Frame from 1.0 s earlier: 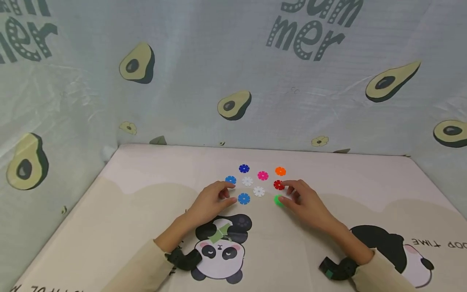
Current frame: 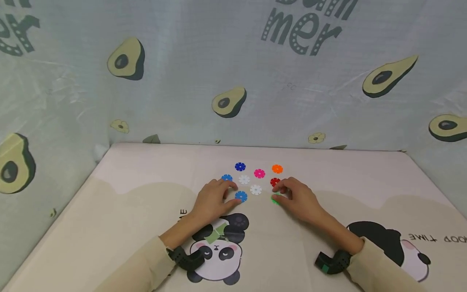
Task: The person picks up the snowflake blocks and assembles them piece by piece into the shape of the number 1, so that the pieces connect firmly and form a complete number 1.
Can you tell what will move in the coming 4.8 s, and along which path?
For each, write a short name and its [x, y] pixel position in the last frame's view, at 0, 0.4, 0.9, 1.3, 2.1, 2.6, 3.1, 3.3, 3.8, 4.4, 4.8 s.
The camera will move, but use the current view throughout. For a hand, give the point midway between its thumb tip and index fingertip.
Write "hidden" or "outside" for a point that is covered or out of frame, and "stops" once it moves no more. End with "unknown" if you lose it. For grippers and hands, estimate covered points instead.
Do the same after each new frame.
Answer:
light blue snowflake block: [241, 196] [241, 196] [242, 197] [240, 197] [248, 200] [250, 202] [252, 205] [252, 206] [253, 207] [254, 209] [255, 212]
green snowflake block: [276, 199] [277, 198] [278, 199] [278, 198] [270, 200] [267, 202] [264, 206] [264, 206] [263, 206] [263, 210] [262, 213]
left hand: [235, 196] [238, 196] [239, 196] [237, 197] [243, 197] [247, 200] [249, 203] [250, 204] [250, 205] [250, 210] [250, 213]
right hand: [271, 195] [274, 192] [275, 200] [274, 200] [266, 197] [264, 200] [262, 203] [261, 203] [260, 204] [259, 207] [258, 209]

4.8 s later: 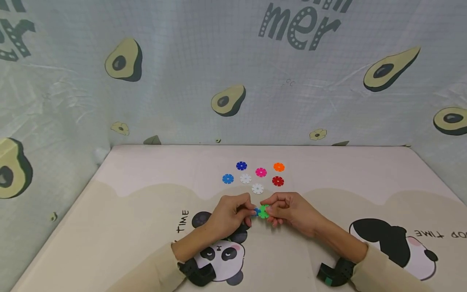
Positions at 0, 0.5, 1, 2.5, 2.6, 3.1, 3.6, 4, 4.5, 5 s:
light blue snowflake block: [256, 212] [255, 209] [256, 210] [244, 208] stops
green snowflake block: [263, 212] [263, 209] [263, 212] [254, 207] stops
right hand: [260, 208] [259, 208] [259, 210] [255, 205] [255, 205] [257, 199] [271, 182] [278, 177] [276, 180] [277, 180]

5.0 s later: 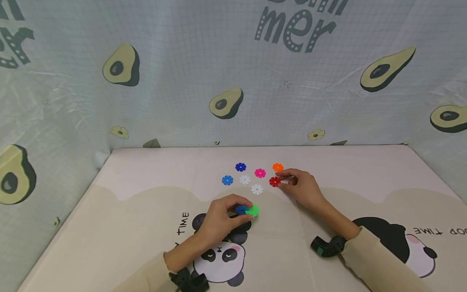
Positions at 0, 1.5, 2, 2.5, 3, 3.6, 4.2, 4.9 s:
red snowflake block: [275, 182] [274, 183] [269, 193] [265, 201] [264, 205] [262, 207] stops
right hand: [276, 181] [271, 183] [267, 193] [263, 201] [262, 204] [260, 206] [259, 208] [258, 210]

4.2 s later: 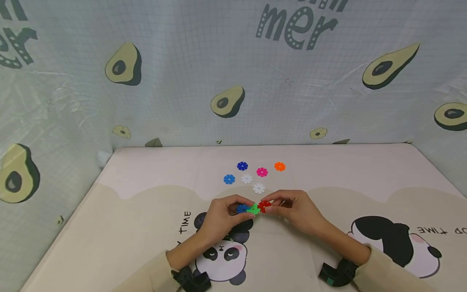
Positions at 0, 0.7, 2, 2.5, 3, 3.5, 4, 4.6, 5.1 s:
right hand: [261, 206] [260, 209] [262, 214] [261, 215] [260, 216] [261, 216] [259, 207] [258, 205] [262, 198]

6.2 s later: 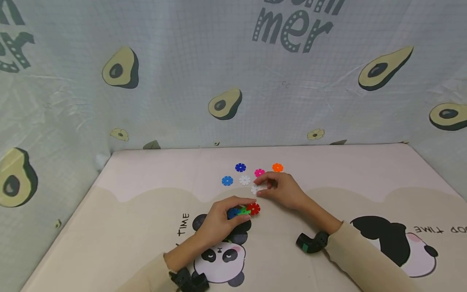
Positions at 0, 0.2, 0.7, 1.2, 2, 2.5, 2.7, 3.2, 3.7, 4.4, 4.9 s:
white snowflake block: [256, 190] [256, 189] [258, 188] [261, 187] [264, 191] [263, 197] [262, 200] [261, 202] [262, 205] stops
right hand: [253, 189] [253, 189] [253, 188] [254, 190] [261, 189] [260, 195] [260, 198] [259, 200] [260, 205] stops

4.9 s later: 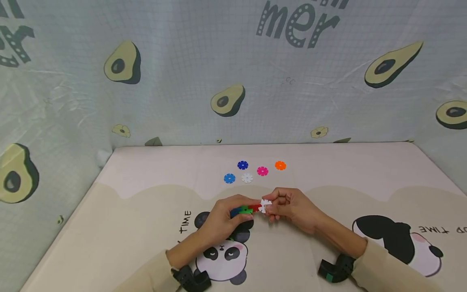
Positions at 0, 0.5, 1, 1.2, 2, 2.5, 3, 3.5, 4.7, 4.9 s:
green snowflake block: [246, 210] [243, 207] [239, 207] [238, 207] [236, 211] stops
red snowflake block: [255, 208] [252, 205] [249, 206] [248, 206] [246, 209] stops
white snowflake block: [265, 206] [262, 204] [258, 207] [257, 207] stops
right hand: [261, 206] [261, 201] [259, 204] [259, 203] [256, 206] [260, 199] [274, 174] [279, 160] [278, 163] [278, 165]

